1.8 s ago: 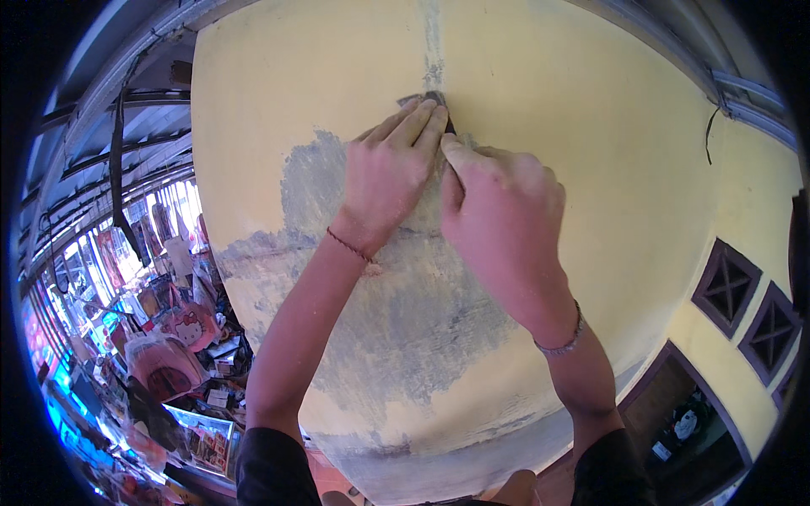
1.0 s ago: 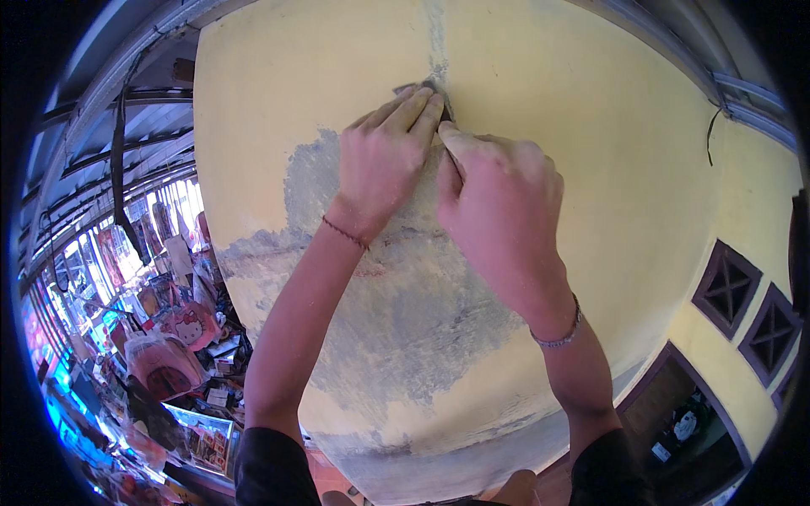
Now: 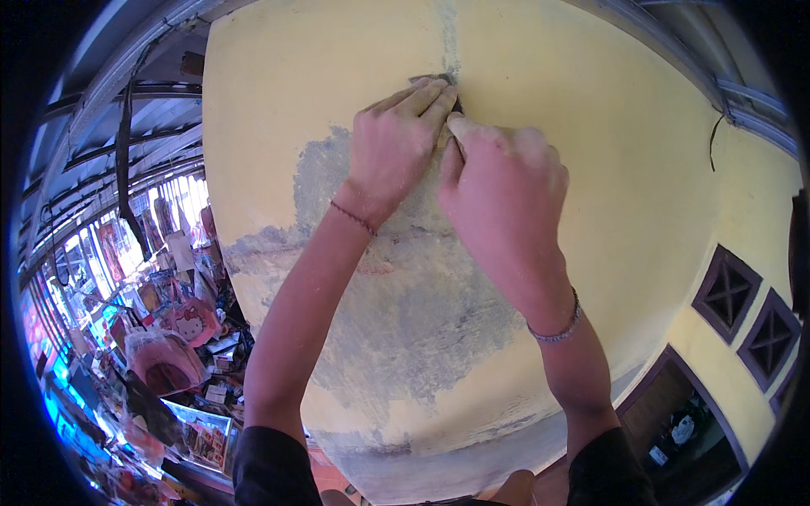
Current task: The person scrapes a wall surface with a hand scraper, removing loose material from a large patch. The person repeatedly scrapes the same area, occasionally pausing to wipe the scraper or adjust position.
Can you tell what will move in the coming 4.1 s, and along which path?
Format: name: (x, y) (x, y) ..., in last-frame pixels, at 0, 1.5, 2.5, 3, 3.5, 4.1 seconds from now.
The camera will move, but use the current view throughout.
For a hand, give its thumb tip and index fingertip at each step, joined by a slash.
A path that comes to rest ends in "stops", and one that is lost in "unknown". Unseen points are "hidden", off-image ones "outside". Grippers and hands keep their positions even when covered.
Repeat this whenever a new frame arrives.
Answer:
metal hand scraper with wooden handle: (457, 108) (453, 91) (451, 74) (453, 70) (455, 66) (459, 84)
left hand: (441, 112)/(451, 91) (436, 92)/(449, 71) (435, 80)/(444, 57) (433, 80)/(444, 58) (430, 75)/(442, 53) (436, 83)/(447, 62)
right hand: (464, 147)/(463, 134) (457, 131)/(456, 121) (460, 112)/(463, 113) (461, 108)/(463, 109) (470, 99)/(471, 96) (465, 119)/(470, 116)

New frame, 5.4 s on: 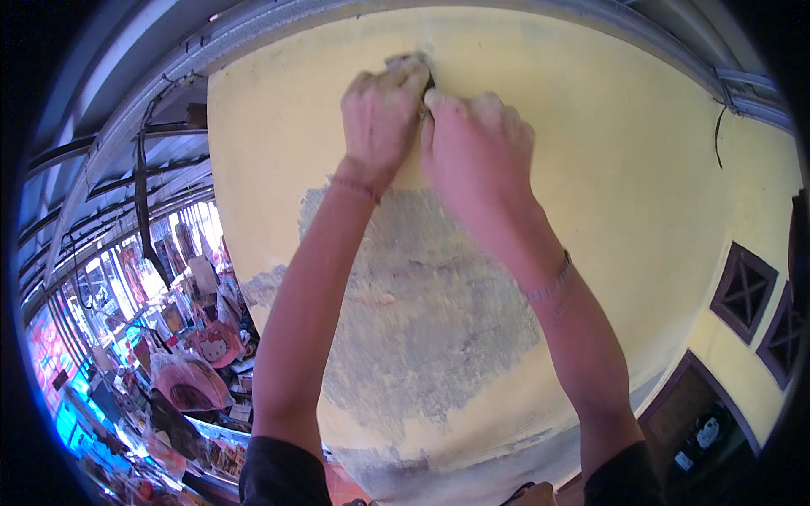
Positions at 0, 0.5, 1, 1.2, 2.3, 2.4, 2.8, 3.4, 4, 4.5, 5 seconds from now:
metal hand scraper with wooden handle: (429, 85) (415, 46) (453, 144) (487, 361) (489, 454) (490, 456) (517, 441) (536, 408) (539, 285) (544, 283) (548, 286)
left hand: (415, 90)/(422, 75) (404, 59)/(410, 53) (385, 108)/(376, 73) (397, 261)/(383, 217) (405, 424)/(409, 412) (394, 442)/(389, 429) (415, 449)/(410, 433) (500, 436)/(517, 411) (524, 282)/(541, 260) (531, 277)/(545, 256) (534, 275)/(547, 256)
right hand: (430, 118)/(437, 111) (416, 80)/(422, 71) (473, 188)/(469, 164) (500, 391)/(499, 371) (492, 471)/(498, 458) (491, 473)/(499, 458) (514, 463)/(525, 443) (535, 434)/(542, 411) (538, 320)/(540, 295) (543, 318)/(542, 293) (549, 314)/(547, 292)

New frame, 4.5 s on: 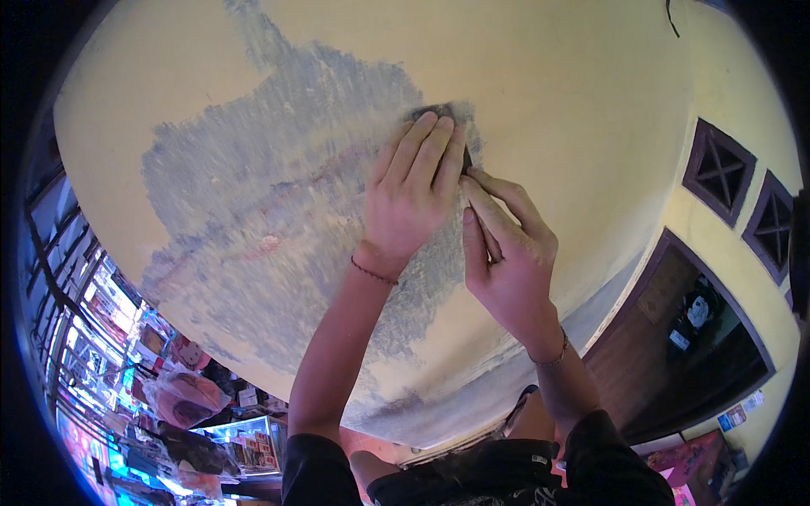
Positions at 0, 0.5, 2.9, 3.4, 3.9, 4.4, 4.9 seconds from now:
metal hand scraper with wooden handle: (466, 167) (470, 170) (517, 164) (488, 178) (489, 167) stops
left hand: (448, 164)/(458, 131) (450, 161)/(460, 131) (484, 142)/(486, 124) (466, 163)/(475, 136) (463, 153)/(472, 126) stops
right hand: (476, 214)/(464, 181) (481, 209)/(469, 178) (500, 173)/(497, 142) (493, 204)/(490, 174) (498, 196)/(504, 152) (493, 192)/(496, 150) (495, 200)/(497, 162)

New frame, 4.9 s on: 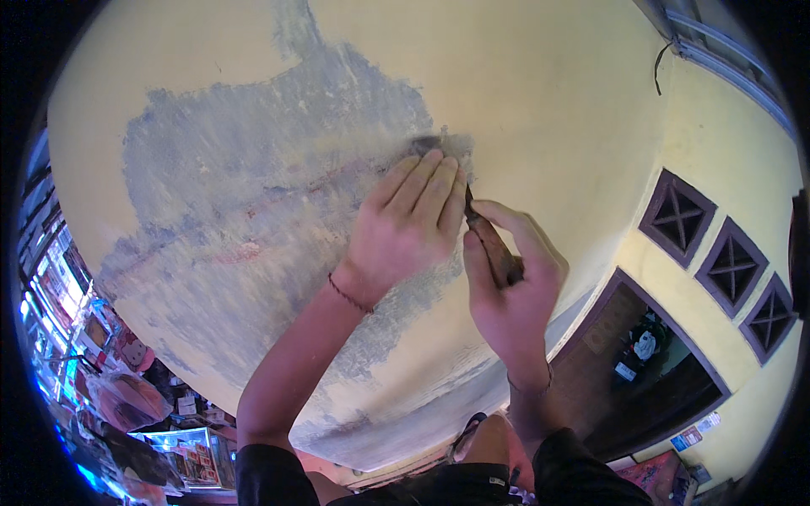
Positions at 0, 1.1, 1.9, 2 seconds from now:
right hand: (472, 234)/(480, 201) (474, 218)/(478, 191) (485, 243)/(484, 227) (485, 240)/(484, 224)

